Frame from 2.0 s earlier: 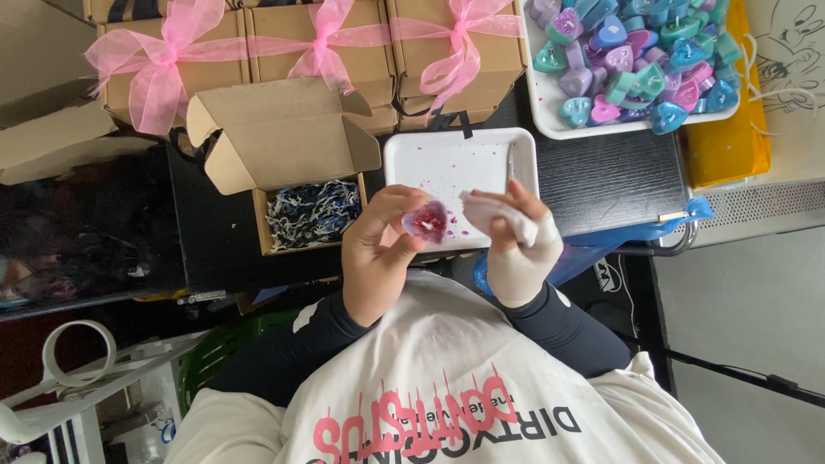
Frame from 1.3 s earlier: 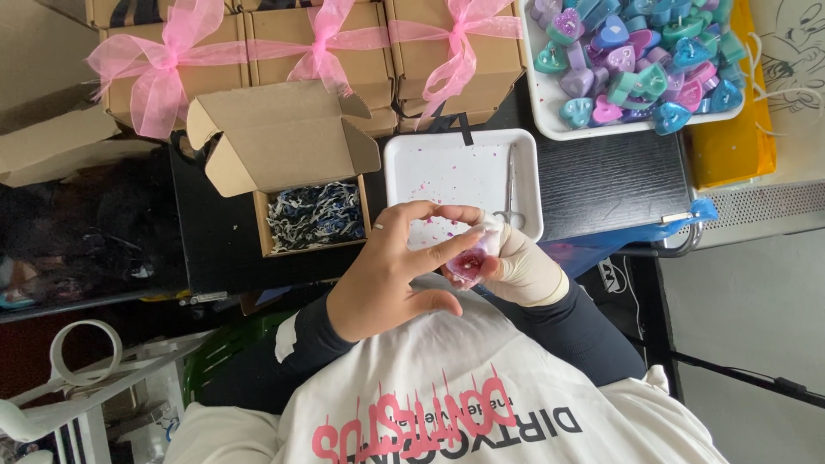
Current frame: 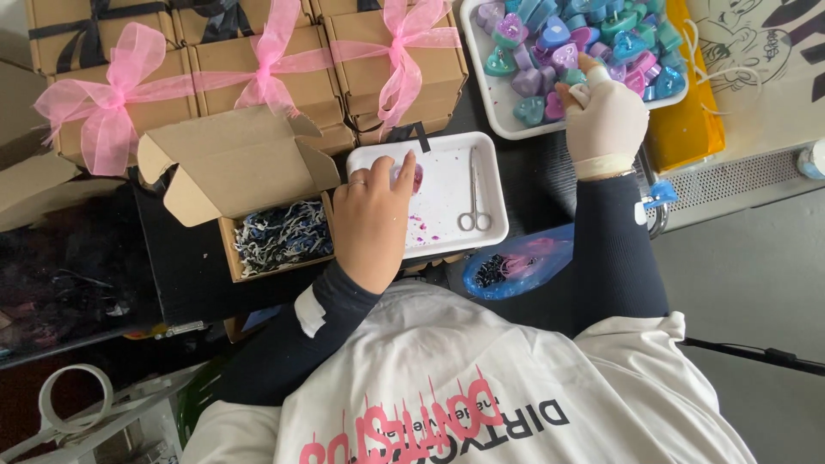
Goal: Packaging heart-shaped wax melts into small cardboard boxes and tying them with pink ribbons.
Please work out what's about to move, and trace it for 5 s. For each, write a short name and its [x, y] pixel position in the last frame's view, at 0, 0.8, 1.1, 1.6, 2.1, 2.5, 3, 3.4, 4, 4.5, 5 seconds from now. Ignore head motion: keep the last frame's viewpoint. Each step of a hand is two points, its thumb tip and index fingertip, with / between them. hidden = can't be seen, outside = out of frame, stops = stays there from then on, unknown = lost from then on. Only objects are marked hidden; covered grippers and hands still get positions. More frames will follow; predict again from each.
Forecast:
purple and teal heart wax melt: [575, 80] [446, 241] [430, 239] [406, 231] [424, 251] [427, 249] [396, 232] [429, 246] [434, 265] [380, 262] [334, 287]
white wiping cloth: [583, 93] [490, 219] [480, 220] [481, 199] [464, 260] [479, 245] [449, 292] [423, 219] [450, 250] [452, 207] [462, 184]
left hand: [400, 192]/[409, 154] [452, 257]/[440, 189] [443, 255]/[430, 203] [389, 235]/[430, 216] [405, 246]/[424, 244] [429, 268]/[423, 211] [398, 244]/[394, 211] [434, 259]/[436, 231] [442, 296]/[447, 246] [415, 289]/[391, 238] [372, 308]/[339, 258]
right hand: [566, 86]/[587, 54] [477, 236]/[463, 217] [458, 235]/[449, 212] [475, 206]/[497, 179] [442, 258]/[457, 250] [460, 235]/[473, 235] [436, 281]/[439, 272] [473, 241]/[432, 185] [466, 270]/[423, 228] [463, 224]/[469, 187] [478, 198]/[472, 176]

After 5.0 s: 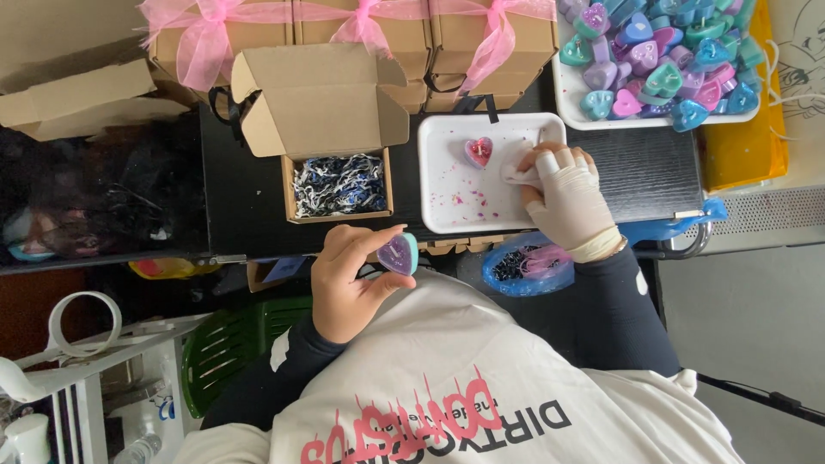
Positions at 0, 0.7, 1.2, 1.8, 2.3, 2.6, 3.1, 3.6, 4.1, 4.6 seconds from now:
purple and teal heart wax melt: [398, 253] [231, 222] [247, 222] stops
white wiping cloth: [522, 174] [518, 163] [521, 156] [505, 165] stops
small white foam tray: [491, 171] [493, 190] [472, 189] stops
brown organza pouch: hidden hidden hidden hidden hidden hidden [9, 132] [40, 129] [67, 126] [166, 196]
left hand: [419, 283]/[394, 226] [269, 234]/[235, 200] [282, 240]/[262, 199] [94, 127]/[88, 145] [82, 148]/[81, 147] [127, 133]/[119, 141] outside/[3, 166] [140, 131]/[121, 132] [59, 124]/[47, 127] [151, 204]/[142, 214]
right hand: [529, 192]/[528, 168] [524, 176]/[520, 150] [535, 190]/[534, 135] [439, 230]/[414, 227] [441, 221]/[418, 223] [430, 222]/[404, 224] [428, 226]/[402, 228] [422, 230]/[396, 231] [419, 234]/[396, 236] [344, 248]/[322, 250]

